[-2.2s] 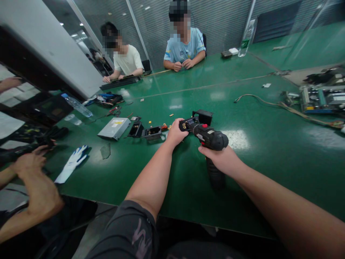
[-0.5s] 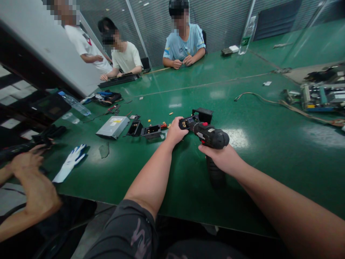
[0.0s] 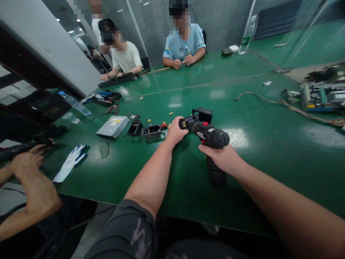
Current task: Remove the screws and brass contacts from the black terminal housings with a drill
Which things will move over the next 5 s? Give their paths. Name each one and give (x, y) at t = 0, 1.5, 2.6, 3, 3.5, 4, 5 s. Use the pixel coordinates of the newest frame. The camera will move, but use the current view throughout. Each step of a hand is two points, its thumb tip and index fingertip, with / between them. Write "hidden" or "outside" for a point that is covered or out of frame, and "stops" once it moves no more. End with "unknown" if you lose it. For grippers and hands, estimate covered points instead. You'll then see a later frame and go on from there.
right hand: (199, 146)/(199, 141) (199, 146)/(197, 139) (199, 146)/(198, 134) (199, 145)/(198, 133) (199, 146)/(199, 137) stops

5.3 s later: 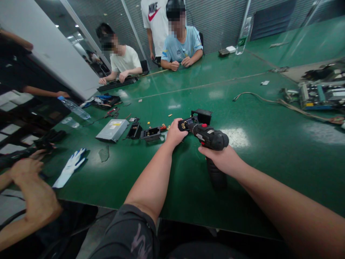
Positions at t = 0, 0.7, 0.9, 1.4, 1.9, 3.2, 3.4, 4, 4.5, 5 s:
left hand: (185, 133)/(183, 122) (186, 133)/(183, 122) (186, 133)/(183, 122) (185, 133)/(183, 122) (186, 133)/(183, 122) (185, 133)/(183, 122) (186, 133)/(183, 121) (186, 132)/(183, 121) (185, 133)/(183, 122) (187, 133)/(176, 112)

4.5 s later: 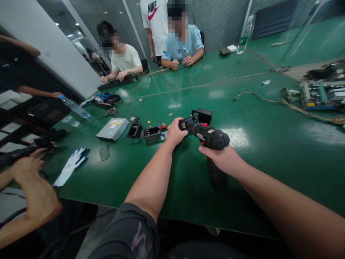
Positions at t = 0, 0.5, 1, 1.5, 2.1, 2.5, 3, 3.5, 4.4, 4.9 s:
left hand: (186, 132)/(184, 121) (187, 132)/(176, 111) (186, 132)/(183, 116) (186, 132)/(185, 120) stops

